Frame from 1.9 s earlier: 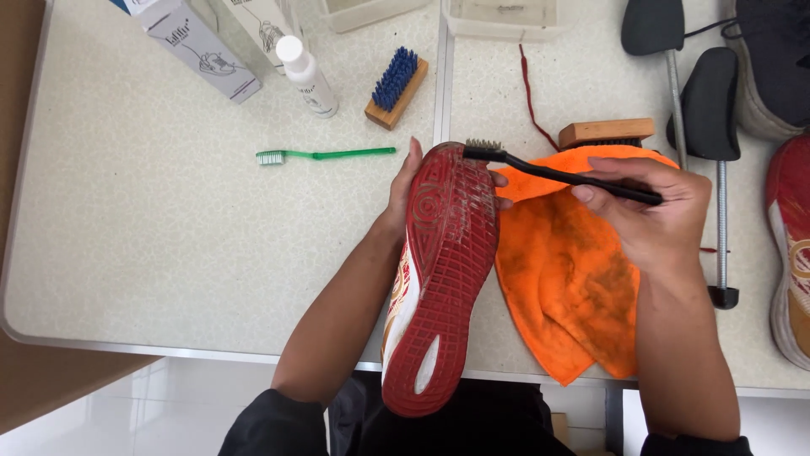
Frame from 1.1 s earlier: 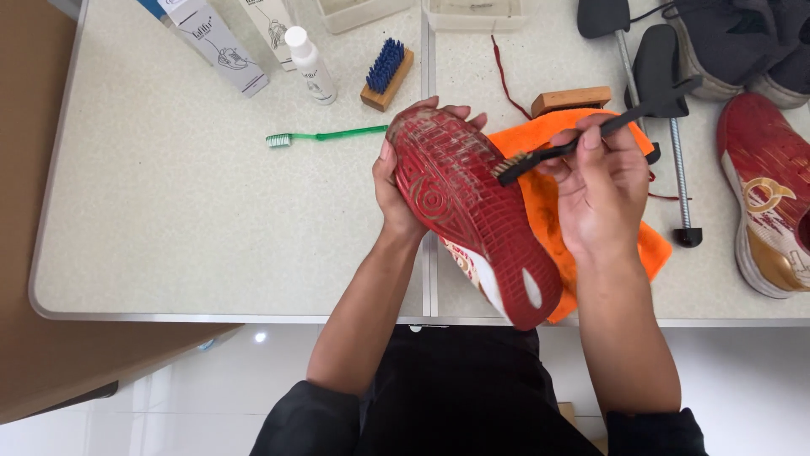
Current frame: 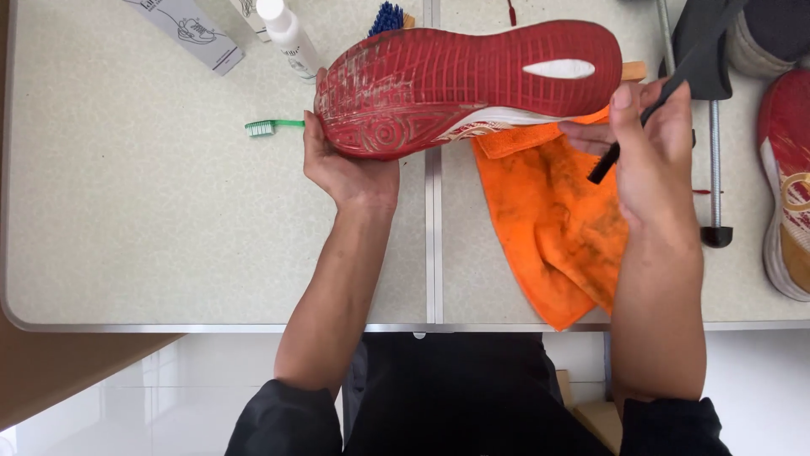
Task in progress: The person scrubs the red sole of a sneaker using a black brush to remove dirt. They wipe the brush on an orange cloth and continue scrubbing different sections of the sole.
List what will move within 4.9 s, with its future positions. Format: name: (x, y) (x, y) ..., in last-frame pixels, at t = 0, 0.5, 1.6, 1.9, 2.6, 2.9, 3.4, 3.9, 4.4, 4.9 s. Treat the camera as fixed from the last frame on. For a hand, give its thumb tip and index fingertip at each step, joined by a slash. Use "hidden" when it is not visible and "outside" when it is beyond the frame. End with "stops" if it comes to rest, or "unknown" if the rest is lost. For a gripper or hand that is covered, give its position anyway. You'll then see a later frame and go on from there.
red and white sneaker: (462, 89) (437, 50) (428, 48) (447, 52) (509, 74) (409, 57) (466, 78) (477, 72) (532, 117) (498, 118)
long black-handled brush: (667, 91) (591, 79) (528, 245) (451, 258) (631, 256) (454, 239) (608, 164) (641, 116) (638, 99) (588, 79)
stained orange cloth: (567, 215) (569, 205) (575, 198) (533, 212) (528, 229) (528, 217) (513, 223) (518, 214) (512, 220) (512, 220)
left hand: (311, 111)/(323, 73) (293, 88)/(315, 59) (308, 91)/(325, 60) (328, 92)/(345, 62) (376, 124)/(391, 101) (307, 107)/(319, 75) (329, 143)/(343, 119) (336, 135)/(350, 111) (357, 145)/(406, 151) (434, 123)/(496, 110)
right hand: (623, 84)/(639, 105) (546, 145)/(578, 118) (517, 268)/(541, 260) (429, 281)/(452, 277) (576, 280)/(632, 275) (446, 243)/(464, 234) (573, 169)/(605, 195) (620, 103)/(638, 147) (673, 34)/(604, 52) (606, 19)/outside

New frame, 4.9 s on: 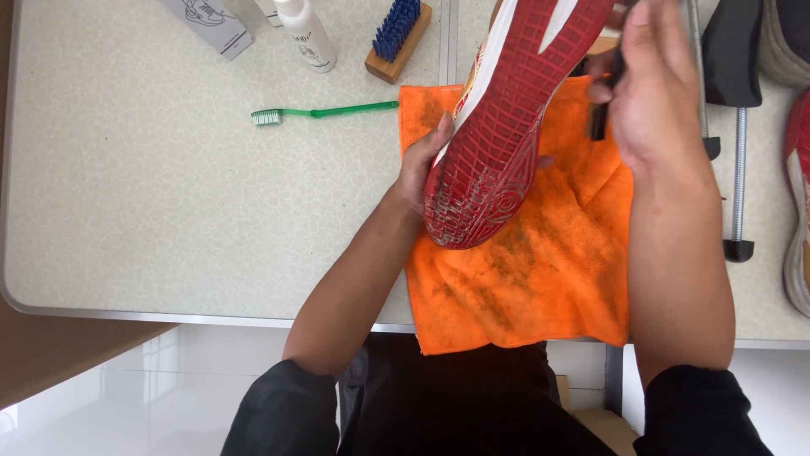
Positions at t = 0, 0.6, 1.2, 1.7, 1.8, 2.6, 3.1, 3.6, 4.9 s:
red and white sneaker: (516, 111) (509, 107) (497, 102) (494, 102) (498, 104) (495, 104) (504, 96) (499, 95) (481, 81)
long black-handled brush: (614, 73) (517, 60) (524, 65) (525, 62) (540, 53) (501, 90) (456, 129) (439, 148) (488, 113)
left hand: (448, 114)/(514, 103) (461, 104)/(507, 109) (460, 97)/(506, 101) (455, 93)/(507, 89) (459, 97)/(506, 92) (454, 102)/(487, 132) (455, 96)/(473, 143) (444, 120)/(477, 124) (458, 94)/(481, 49)
right hand: (640, 8)/outside (499, 59)/(508, 37) (501, 65)/(516, 54) (500, 56)/(517, 54) (520, 42)/(540, 38) (474, 107)/(481, 91) (432, 145)/(435, 129) (416, 159)/(425, 148) (461, 128)/(472, 120)

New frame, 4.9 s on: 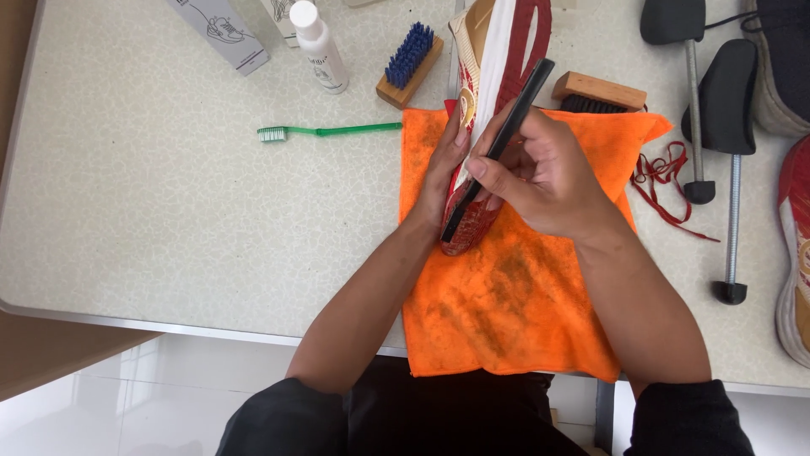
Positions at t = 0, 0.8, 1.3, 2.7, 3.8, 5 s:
long black-handled brush: (497, 148) (538, 87) (519, 104) (459, 165) (502, 115) (519, 91)
left hand: (468, 128)/(492, 86) (446, 120)/(500, 115) (450, 116)/(489, 137) (455, 117)/(467, 164) (444, 113)/(485, 132) (454, 117)/(503, 122)
right hand: (471, 161)/(481, 153) (522, 86)/(526, 84) (495, 114)/(502, 107) (441, 181)/(440, 172) (482, 124)/(489, 119) (505, 87)/(509, 86)

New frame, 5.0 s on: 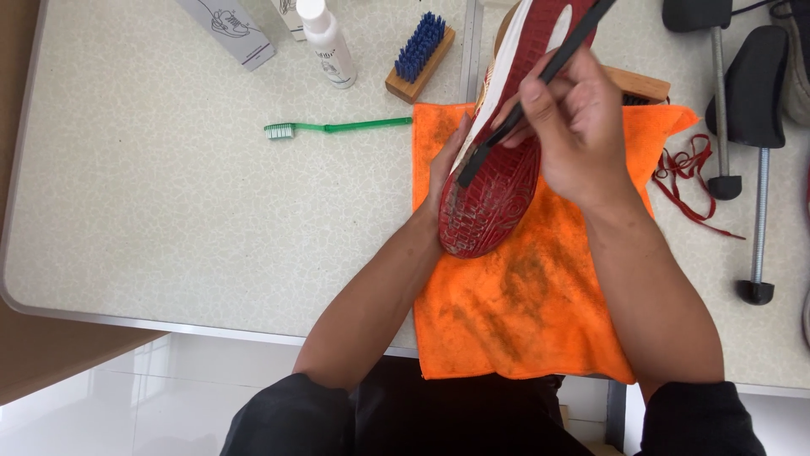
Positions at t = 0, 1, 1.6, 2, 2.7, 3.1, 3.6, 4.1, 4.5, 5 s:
red and white sneaker: (511, 122) (511, 107) (510, 112) (511, 117) (514, 116) (510, 118) (512, 116) (509, 115) (501, 115) (461, 108)
long black-handled brush: (538, 86) (517, 108) (535, 86) (539, 96) (472, 155) (467, 163) (491, 131) (513, 106) (498, 139) (476, 7)
left hand: (467, 113)/(518, 118) (459, 110)/(499, 150) (459, 113)/(509, 126) (464, 124)/(515, 118) (470, 116)/(509, 139) (458, 118)/(485, 162) (461, 114)/(506, 137) (461, 116)/(469, 158) (441, 116)/(486, 140) (405, 118)/(485, 103)
right hand: (524, 82)/(528, 80) (498, 118)/(503, 110) (507, 104)/(512, 98) (515, 105)/(517, 97) (451, 167)/(455, 158) (445, 178)/(453, 172) (465, 143)/(469, 134) (491, 119)/(496, 108) (492, 148)/(475, 148) outside

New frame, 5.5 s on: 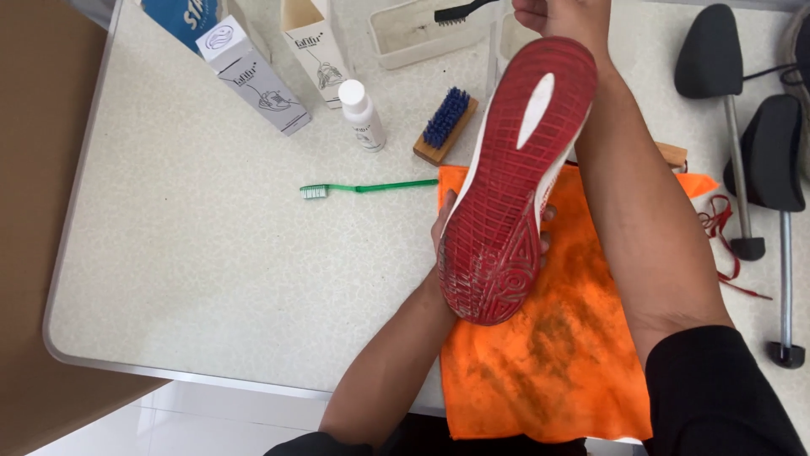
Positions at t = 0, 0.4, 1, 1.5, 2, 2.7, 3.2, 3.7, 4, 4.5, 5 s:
red and white sneaker: (514, 182) (506, 179) (513, 180) (530, 192) (555, 216) (509, 190) (502, 144) (511, 179) (529, 166) (523, 167) (520, 159)
long black-handled brush: (487, 3) outside outside outside (579, 15) (565, 33) (589, 32) (796, 76) (613, 152) (561, 159) (537, 164)
left hand: (448, 192)/(536, 188) (440, 192)/(534, 182) (449, 191)/(535, 183) (490, 199)/(542, 202) (505, 202)/(538, 199) (461, 177)/(537, 181) (450, 126)/(531, 119) (467, 166)/(534, 163) (489, 158)/(548, 139) (482, 155)/(530, 148) (476, 152)/(514, 160)
right hand: outside outside outside outside (599, 2)/(607, 11) (586, 37)/(587, 40) (597, 37)/(604, 31) outside (642, 97)/(643, 63) (561, 141)/(581, 97) (496, 199)/(512, 178)

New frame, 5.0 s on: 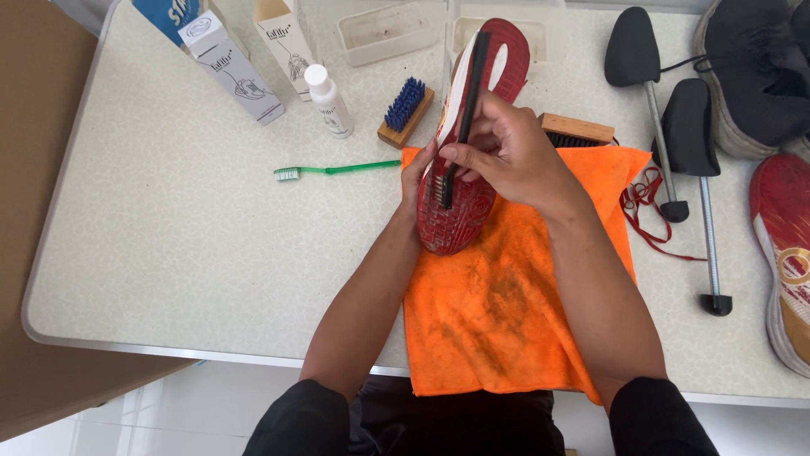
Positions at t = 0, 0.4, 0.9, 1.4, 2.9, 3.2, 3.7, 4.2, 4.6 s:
long black-handled brush: (466, 119) (464, 117) (442, 139) (444, 151) (452, 147) (461, 139) (486, 110) (455, 148) (483, 122)
left hand: (430, 132)/(465, 139) (434, 140)/(446, 160) (440, 137)/(455, 161) (434, 133)/(451, 170) (436, 132)/(465, 160) (438, 133)/(450, 175) (441, 135)/(456, 156) (441, 143)/(477, 159) (444, 143)/(467, 163)
right hand: (433, 150)/(448, 134) (429, 138)/(448, 129) (410, 164)/(425, 150) (410, 180)/(429, 168) (416, 175)/(434, 162) (425, 160)/(444, 152) (450, 125)/(467, 120) (425, 176)/(443, 166) (446, 141)/(467, 139)

